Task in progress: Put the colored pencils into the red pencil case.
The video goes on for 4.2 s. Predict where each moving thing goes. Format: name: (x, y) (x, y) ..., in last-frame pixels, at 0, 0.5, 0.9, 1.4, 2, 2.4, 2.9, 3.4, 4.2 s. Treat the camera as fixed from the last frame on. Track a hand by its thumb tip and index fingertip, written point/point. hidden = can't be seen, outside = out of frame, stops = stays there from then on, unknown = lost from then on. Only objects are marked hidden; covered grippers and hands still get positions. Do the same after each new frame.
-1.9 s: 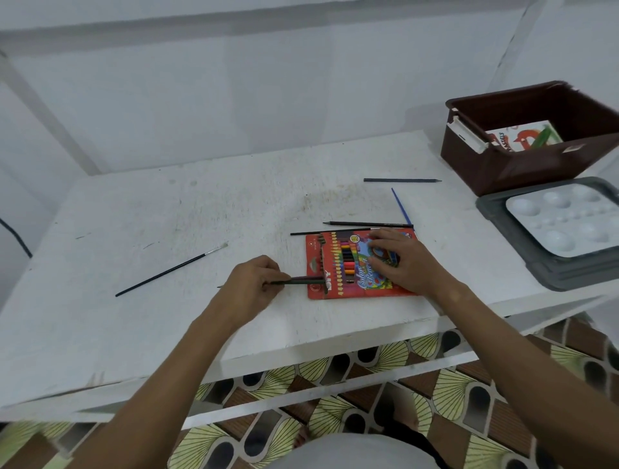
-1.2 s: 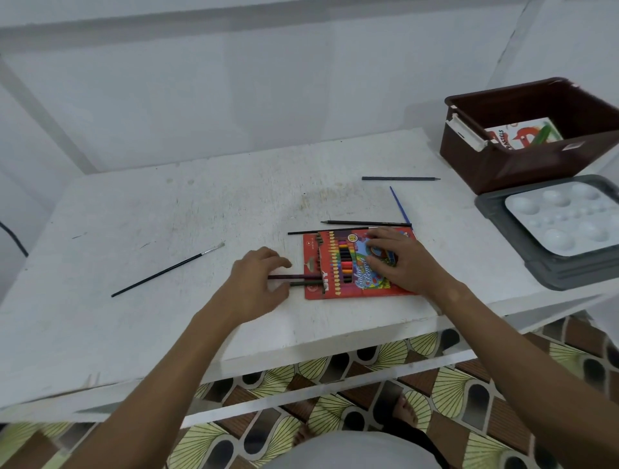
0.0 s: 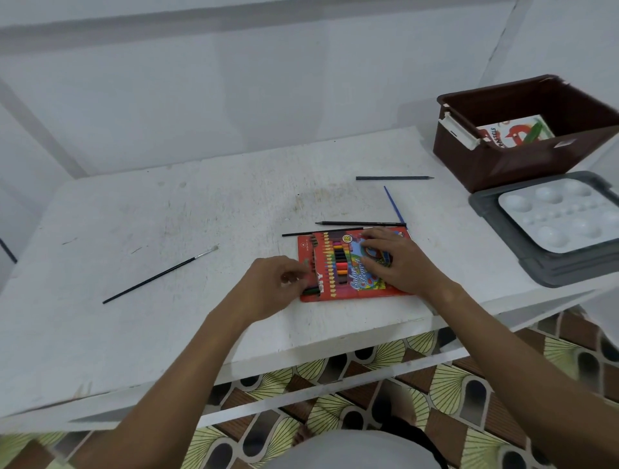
gray-blue colored pencil: (395, 178) (395, 178) (395, 178) (395, 178) (395, 178) (395, 178) (395, 177) (352, 149) (358, 209)
red pencil case: (354, 264) (353, 263) (354, 264) (354, 264) (356, 264) (368, 264) stops
left hand: (309, 279)/(310, 266) (308, 280)/(321, 272) (309, 287)/(313, 278) (320, 279)/(322, 273) (315, 255)/(315, 253) (360, 190)/(355, 177) (363, 178)/(361, 179) (337, 126)/(337, 122) (373, 213)/(374, 204)
right hand: (363, 258)/(361, 239) (362, 259)/(360, 240) (363, 259)/(361, 240) (363, 259)/(360, 241) (363, 259)/(361, 242) (378, 259)/(378, 243) stops

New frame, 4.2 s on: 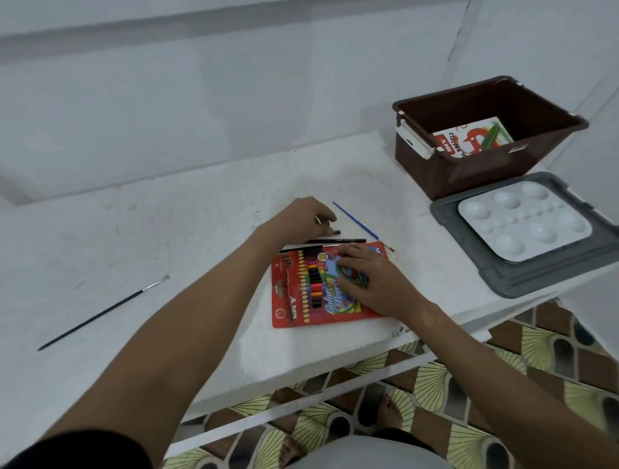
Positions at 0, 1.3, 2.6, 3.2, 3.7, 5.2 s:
gray-blue colored pencil: (314, 227) (207, 296) (243, 296) (271, 295) (277, 292) hidden
black colored pencil: (324, 241) (240, 294) (261, 301) (269, 308) (282, 299) hidden
left hand: (331, 230)/(333, 219) (192, 295)/(198, 301) (233, 295)/(246, 286) (268, 289)/(277, 282) (274, 295)/(284, 281) (284, 284)/(294, 274)

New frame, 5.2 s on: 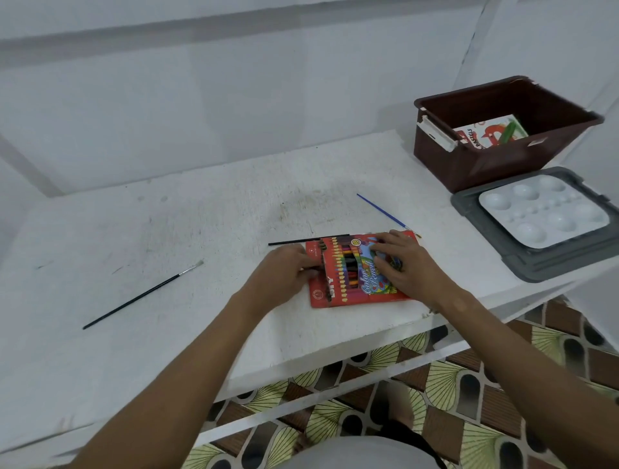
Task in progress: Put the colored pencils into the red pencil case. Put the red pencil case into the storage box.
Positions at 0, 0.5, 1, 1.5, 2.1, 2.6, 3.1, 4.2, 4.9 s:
red pencil case: (363, 269) (362, 268) (362, 268) (361, 268) (361, 268) (362, 268) (365, 275) (430, 81) (489, 109)
left hand: (317, 268)/(325, 259) (312, 268)/(316, 260) (309, 258)/(313, 260) (328, 290)/(324, 257) (340, 306)/(325, 259) (336, 296)/(316, 259) (335, 287)/(309, 296) (427, 73)/(418, 70) (485, 104)/(466, 100)
right hand: (374, 260)/(371, 245) (381, 258)/(378, 244) (382, 259)/(379, 244) (379, 261)/(376, 239) (377, 267)/(374, 235) (374, 266)/(373, 238) (366, 272)/(366, 237) (498, 90)/(484, 79) (535, 100)/(535, 77)

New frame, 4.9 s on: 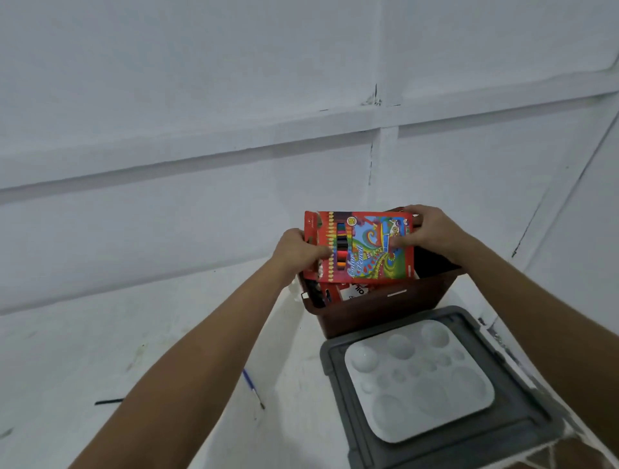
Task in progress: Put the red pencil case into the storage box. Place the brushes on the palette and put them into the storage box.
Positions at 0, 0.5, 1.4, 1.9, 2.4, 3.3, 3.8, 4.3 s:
red pencil case: (360, 247) (370, 268) stops
white paint palette: (418, 378) (418, 378) (416, 378) (382, 383) (219, 435) (128, 467) stops
black paintbrush: outside outside outside outside outside outside outside (48, 444)
black paintbrush: (111, 401) (111, 401) (111, 401) (111, 401) (111, 401) (111, 401) (144, 395) (119, 390)
left hand: (334, 251)/(321, 244) (354, 275)/(330, 251) (365, 350)/(350, 355) (339, 391)/(315, 365) (160, 454)/(158, 418) (8, 450)/(8, 423) outside (38, 447)/(59, 434)
right hand: (389, 247)/(396, 219) (395, 269)/(404, 231) (435, 362)/(440, 330) (415, 406)/(428, 356) outside/(278, 402) (131, 398)/(145, 381) (140, 397)/(143, 393) (110, 387)/(109, 387)

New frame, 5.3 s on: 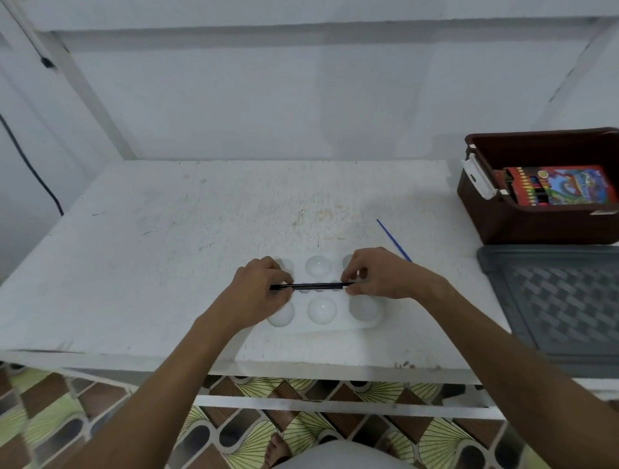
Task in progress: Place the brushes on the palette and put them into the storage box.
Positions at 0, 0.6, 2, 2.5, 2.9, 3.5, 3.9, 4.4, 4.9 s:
white paint palette: (322, 293) (322, 293) (322, 293) (322, 293) (322, 293) (322, 292) (323, 290) (482, 166) (573, 168)
black paintbrush: (311, 287) (321, 288) (326, 290) (323, 290) (319, 288) (318, 290) (321, 287) (482, 162) (572, 164)
black paintbrush: (323, 284) (321, 282) (327, 286) (324, 286) (321, 285) (321, 287) (324, 285) (479, 161) (568, 164)
blue paintbrush: (399, 246) (399, 246) (384, 243) (315, 274) (320, 282) (325, 283) (325, 282) (480, 158) (569, 162)
left hand: (290, 290)/(293, 284) (274, 285)/(277, 283) (299, 291)/(301, 292) (292, 295)/(287, 266) (296, 289)/(299, 279) (278, 291)/(273, 270) (279, 284)/(282, 276) (427, 157)/(428, 151) (526, 155)/(524, 161)
right hand: (345, 289)/(340, 282) (361, 285)/(359, 280) (385, 239)/(381, 237) (322, 269)/(314, 271) (334, 287)/(331, 274) (363, 294)/(368, 265) (362, 291)/(359, 279) (537, 168)/(530, 161) (616, 168)/(605, 165)

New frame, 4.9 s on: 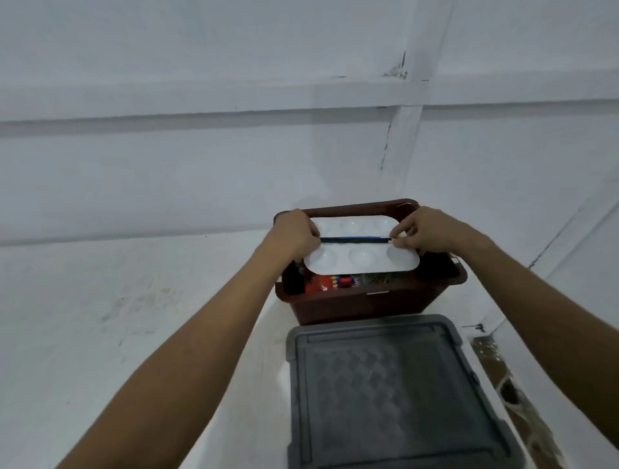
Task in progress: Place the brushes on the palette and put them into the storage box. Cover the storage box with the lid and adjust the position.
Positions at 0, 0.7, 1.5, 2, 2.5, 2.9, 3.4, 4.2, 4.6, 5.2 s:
black paintbrush: (356, 242) (359, 249) (360, 253) (359, 256) (359, 256) (359, 256) hidden hidden hidden hidden
black paintbrush: (357, 240) (361, 247) (362, 251) (362, 254) (362, 254) (362, 254) hidden hidden hidden hidden
blue paintbrush: (358, 238) (363, 246) (364, 248) (364, 251) (364, 251) (364, 251) hidden hidden hidden hidden
gray storage box lid: (389, 396) (389, 396) (389, 396) (389, 396) (382, 391) (378, 399) (370, 242) (358, 243) stops
left hand: (311, 236)/(317, 239) (316, 250)/(320, 251) (329, 257)/(325, 236) (319, 314)/(310, 309) (303, 417)/(289, 432) (266, 424)/(257, 403) (276, 258)/(272, 263) (281, 246)/(275, 254) (287, 247)/(278, 262) (287, 248)/(280, 265)
right hand: (393, 243)/(389, 239) (393, 244)/(385, 239) (398, 252)/(394, 235) (424, 316)/(423, 298) (458, 412)/(479, 402) (485, 457)/(511, 412) (454, 253)/(470, 238) (439, 234)/(435, 232) (430, 229)/(429, 245) (438, 232)/(444, 250)

